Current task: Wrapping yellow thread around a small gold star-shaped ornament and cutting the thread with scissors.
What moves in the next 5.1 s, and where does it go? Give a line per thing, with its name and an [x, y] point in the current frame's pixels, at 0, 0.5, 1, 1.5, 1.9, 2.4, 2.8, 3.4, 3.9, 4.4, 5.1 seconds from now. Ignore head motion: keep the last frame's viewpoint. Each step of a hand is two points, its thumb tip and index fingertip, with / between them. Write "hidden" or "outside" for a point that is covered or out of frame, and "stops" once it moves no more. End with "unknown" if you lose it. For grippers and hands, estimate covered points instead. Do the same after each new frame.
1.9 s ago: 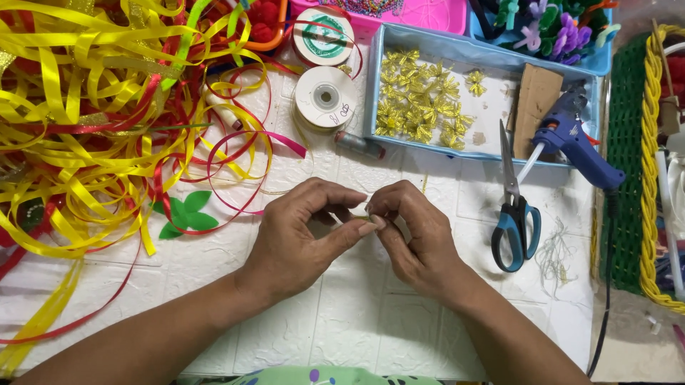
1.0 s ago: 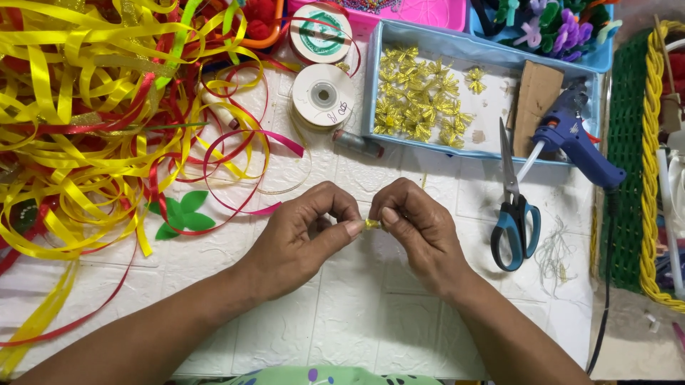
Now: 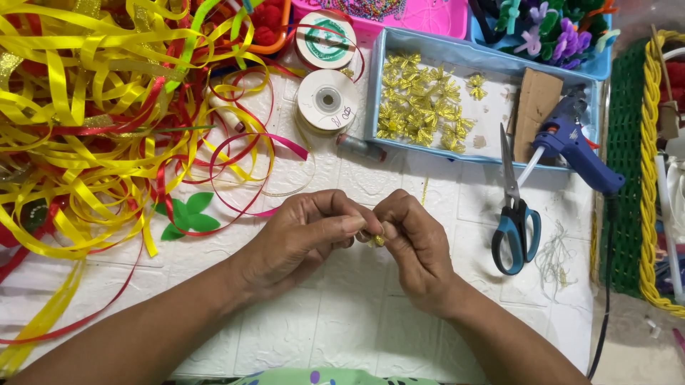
small gold ribbon bow ornament: [377, 238] [366, 245] [358, 260] [365, 250] [368, 244] [367, 247] [366, 258] [363, 246] [357, 240] [362, 229] [371, 234]
left hand: [359, 222]/[362, 228] [368, 234]/[370, 216] [359, 250]/[370, 180] [364, 244]/[362, 175] [361, 238]/[359, 174] [360, 240]/[360, 179] [360, 246]/[366, 188] [360, 237]/[350, 172] [356, 231]/[350, 173] [356, 225]/[353, 181] [366, 232]/[366, 223]
right hand: [387, 225]/[378, 235] [387, 226]/[383, 232] [376, 248]/[372, 246] [382, 233]/[379, 239] [392, 236]/[382, 238] [392, 241]/[383, 240] [386, 234]/[382, 230] [381, 232]/[369, 225] [375, 223]/[373, 224] [382, 221]/[377, 230] [382, 218]/[378, 228]

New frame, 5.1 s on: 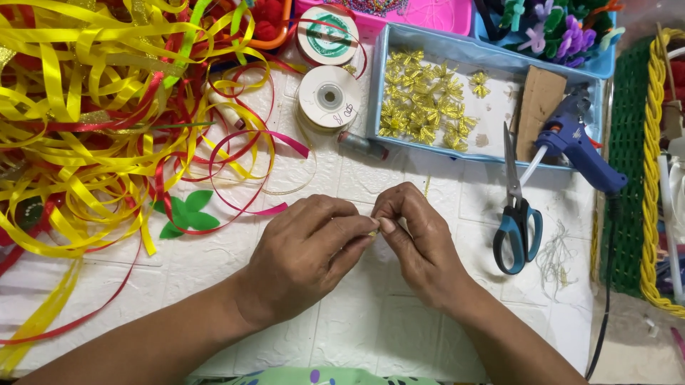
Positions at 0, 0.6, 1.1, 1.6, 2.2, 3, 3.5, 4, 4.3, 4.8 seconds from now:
small gold ribbon bow ornament: [374, 233] [371, 233] [368, 233] [373, 228] [371, 230] [371, 233] [365, 220] [364, 209] [367, 216] [369, 210]
left hand: [370, 230]/[370, 222] [371, 228]/[360, 231] [355, 226]/[363, 222] [349, 222]/[359, 219] [352, 223]/[362, 218] [355, 224]/[361, 221] [342, 210]/[353, 207] [348, 206]/[351, 203] stops
right hand: [385, 216]/[381, 227] [381, 222]/[384, 231] [384, 222]/[381, 229] [393, 215]/[389, 225] [399, 223]/[369, 215] [366, 238]/[364, 237] [373, 235]/[367, 243] [390, 212]/[379, 212] [389, 213]/[366, 174] [383, 218]/[375, 231]

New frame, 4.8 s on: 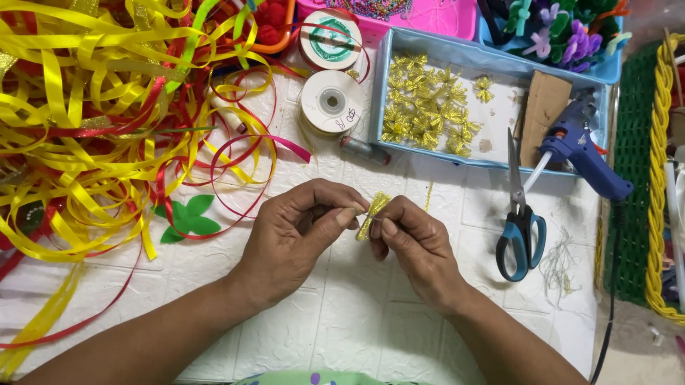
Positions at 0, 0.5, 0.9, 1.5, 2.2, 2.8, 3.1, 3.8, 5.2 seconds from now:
small gold ribbon bow ornament: [371, 216] [366, 241] [376, 258] [375, 259] [379, 241] [387, 254] [383, 256] [363, 245] [362, 280]
left hand: [350, 213]/[357, 210] [350, 227]/[346, 231] [358, 237]/[359, 248] [364, 232]/[366, 235] [381, 281]/[386, 222] [376, 253]/[377, 244] [369, 248]/[366, 247] [365, 236]/[351, 212] [367, 265]/[375, 252]
right hand: [385, 225]/[377, 237] [390, 233]/[382, 242] [392, 233]/[388, 250] [386, 228]/[380, 245] [397, 218]/[385, 227] [386, 223]/[378, 236] [383, 226]/[370, 237] [391, 231]/[384, 235] [385, 250]/[381, 245]

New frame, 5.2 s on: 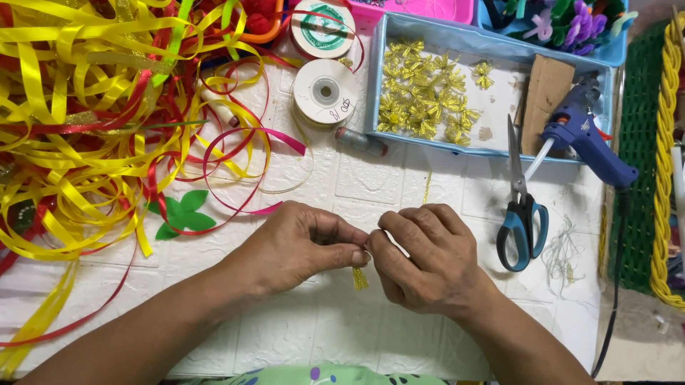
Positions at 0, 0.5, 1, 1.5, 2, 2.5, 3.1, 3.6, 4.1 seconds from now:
small gold ribbon bow ornament: [359, 274] [357, 264] [358, 276] [371, 272] [369, 250] [371, 236] [368, 250] [369, 228] [370, 243]
left hand: [364, 259]/[373, 246] [361, 238]/[364, 235] [365, 250]/[365, 241] [373, 251]/[370, 242] [368, 233]/[363, 229] [354, 230]/[354, 231] [363, 237]/[356, 242] [357, 231]/[347, 248] [355, 242]/[349, 258]
right hand: [381, 243]/[376, 239] [394, 224]/[379, 212] [383, 249]/[368, 234] [388, 236]/[388, 251] [390, 237]/[385, 240] [377, 222]/[362, 223] [367, 237]/[368, 243] [376, 241]/[360, 252] [374, 232]/[366, 229]

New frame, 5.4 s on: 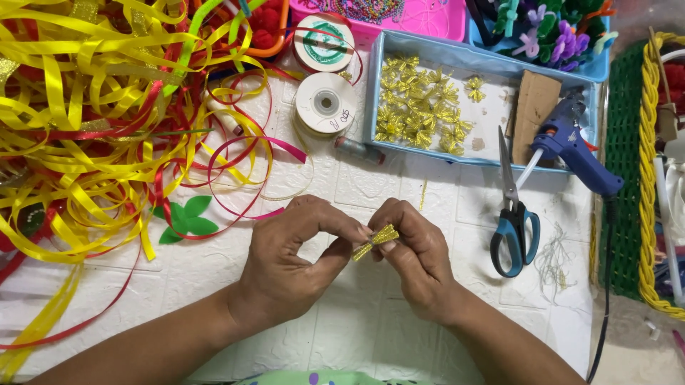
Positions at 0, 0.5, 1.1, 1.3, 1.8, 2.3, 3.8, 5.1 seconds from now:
small gold ribbon bow ornament: [375, 242] [377, 237] [348, 226] [346, 223] [356, 231] [355, 229] [362, 227] [359, 216]
left hand: [352, 240]/[360, 240] [348, 235]/[360, 239] [349, 220]/[343, 214] [349, 218]/[336, 211] [347, 233]/[359, 235] [357, 227]/[360, 223] [354, 222]/[341, 206] [367, 209]/[359, 204]
right hand: [385, 236]/[375, 240] [384, 234]/[371, 232] [375, 250]/[354, 232] [371, 245]/[351, 229] [373, 236]/[369, 236] [378, 234]/[371, 241] [376, 227]/[376, 241] [381, 215]/[375, 222]

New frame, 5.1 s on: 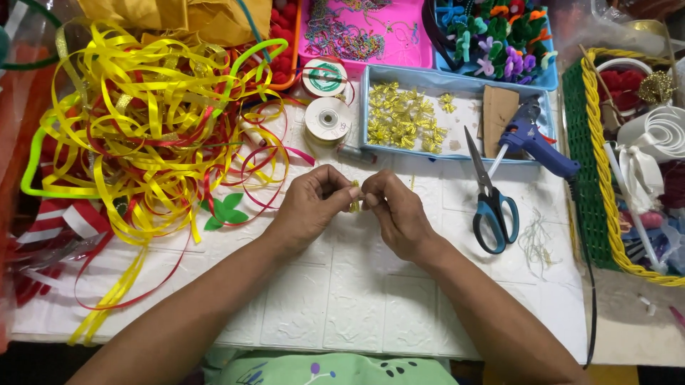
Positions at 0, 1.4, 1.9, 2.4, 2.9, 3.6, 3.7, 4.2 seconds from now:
small gold ribbon bow ornament: [355, 197] [355, 194] [380, 184] [379, 159] [382, 173] [376, 169] stops
blue and black scissors: [487, 190] [481, 182] [477, 186] [424, 260] [415, 250] [409, 246] [409, 244] [402, 245]
left hand: [362, 190]/[356, 189] [354, 193]/[349, 166] [382, 183]/[381, 160] [382, 156]/[374, 132] [383, 174]/[377, 141] [377, 174]/[372, 138] [374, 170]/[369, 137] [372, 169]/[366, 138]
right hand: [372, 193]/[368, 200] [474, 193]/[477, 191] [484, 223]/[497, 207] [433, 284]/[409, 282] [422, 276]/[402, 284] [414, 270]/[397, 280] [411, 268]/[395, 278] [402, 269]/[390, 278]

